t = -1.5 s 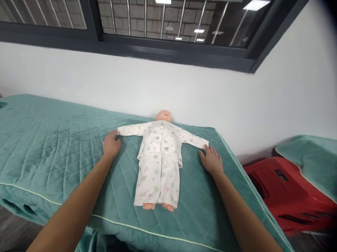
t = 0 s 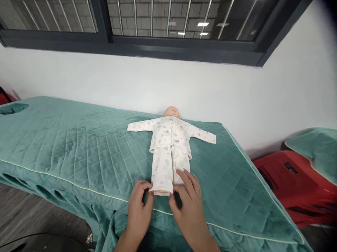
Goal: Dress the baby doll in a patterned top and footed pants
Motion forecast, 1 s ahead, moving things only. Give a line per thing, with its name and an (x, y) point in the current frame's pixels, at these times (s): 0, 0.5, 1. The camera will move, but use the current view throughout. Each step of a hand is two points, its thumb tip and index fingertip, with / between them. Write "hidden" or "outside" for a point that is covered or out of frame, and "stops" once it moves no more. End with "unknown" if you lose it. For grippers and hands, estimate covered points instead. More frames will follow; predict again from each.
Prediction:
left hand: (151, 188)/(154, 189) (172, 188)/(178, 181) (173, 186)/(177, 186)
right hand: (173, 191)/(171, 192) (189, 192)/(191, 183) (189, 192)/(187, 194)

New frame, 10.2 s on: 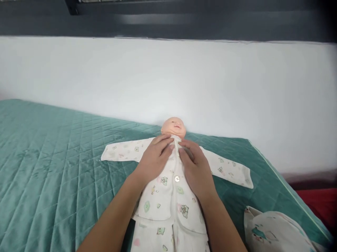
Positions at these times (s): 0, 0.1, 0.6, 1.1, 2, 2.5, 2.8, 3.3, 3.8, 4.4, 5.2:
left hand: (172, 145)/(177, 140) (172, 145)/(178, 139) (172, 145)/(179, 139) (172, 145)/(181, 140) (178, 156)/(180, 157) (177, 156)/(180, 154) (178, 156)/(179, 155) (179, 151)/(173, 160) (175, 157)/(169, 171) (173, 186)/(178, 180) (172, 182)/(172, 181)
right hand: (182, 149)/(179, 143) (182, 148)/(178, 143) (181, 148)/(177, 141) (179, 150)/(173, 142) (178, 155)/(178, 140) (180, 154)/(178, 140) (178, 154)/(178, 139) (180, 159)/(178, 140) (177, 167)/(179, 144) (178, 179)/(185, 153) (178, 182)/(175, 166)

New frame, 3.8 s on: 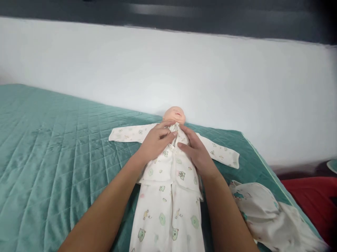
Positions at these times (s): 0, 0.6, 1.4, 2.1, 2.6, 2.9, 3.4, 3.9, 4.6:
baby doll: (172, 153) (172, 153) (172, 153) (172, 153) (172, 153) (172, 153) (172, 153) (172, 153) (164, 143)
white patterned buttoned top: (171, 157) (171, 157) (171, 156) (171, 156) (146, 149) (144, 149) (143, 151) (141, 153) (141, 148)
left hand: (177, 134)/(171, 145) (174, 155)/(178, 152) (173, 154)/(173, 154) (175, 152)/(175, 153) (145, 125)/(143, 129) (148, 133)/(146, 135) (144, 131)/(143, 125) (142, 130)/(146, 124) (138, 127)/(139, 125)
right hand: (178, 143)/(180, 126) (178, 152)/(185, 134) (178, 154)/(176, 141) (179, 152)/(179, 151) (214, 145)/(202, 141) (189, 143)/(192, 141) (207, 145)/(205, 137) (197, 142)/(193, 133) (171, 124)/(168, 116)

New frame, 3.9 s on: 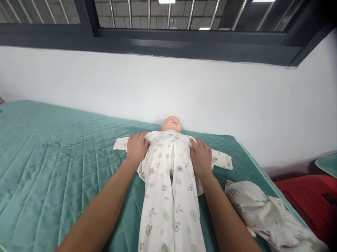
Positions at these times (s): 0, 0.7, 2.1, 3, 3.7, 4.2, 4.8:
white patterned buttoned top: (143, 160) (142, 155) (144, 159) (145, 164) (208, 169) (205, 164) (204, 166)
left hand: (144, 138)/(147, 133) (140, 136)/(141, 134) (130, 143)/(134, 137) (141, 145)/(141, 135) (201, 153)/(199, 148) (193, 150)/(194, 145) (195, 149)/(196, 146)
right hand: (193, 147)/(189, 140) (169, 133)/(166, 126) (153, 139)/(150, 135) (195, 145)/(197, 140) (205, 147)/(203, 145) (209, 148)/(206, 147) (210, 147)/(206, 149)

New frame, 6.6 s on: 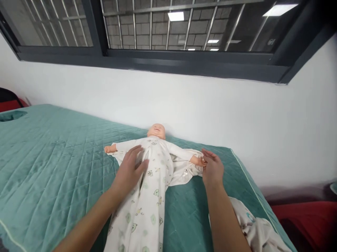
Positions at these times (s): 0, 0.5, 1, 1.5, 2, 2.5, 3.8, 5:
baby doll: (151, 156) (155, 153) (158, 153) stops
white patterned pants: (143, 201) (143, 201) (145, 189) (144, 188) (144, 195) (143, 201) (140, 221) (137, 219)
left hand: (146, 158)/(145, 147) (139, 162)/(134, 151) (150, 139)/(150, 135) (149, 146)/(150, 138) (146, 147)/(151, 148) (147, 149)/(150, 149) (133, 172)/(135, 171) (134, 185)/(134, 177)
right hand: (203, 156)/(206, 152) (201, 153)/(206, 152) (193, 154)/(194, 154) (191, 152)/(193, 151) (159, 158)/(165, 144) (159, 160)/(162, 161) (158, 187)/(161, 190) (150, 198)/(154, 204)

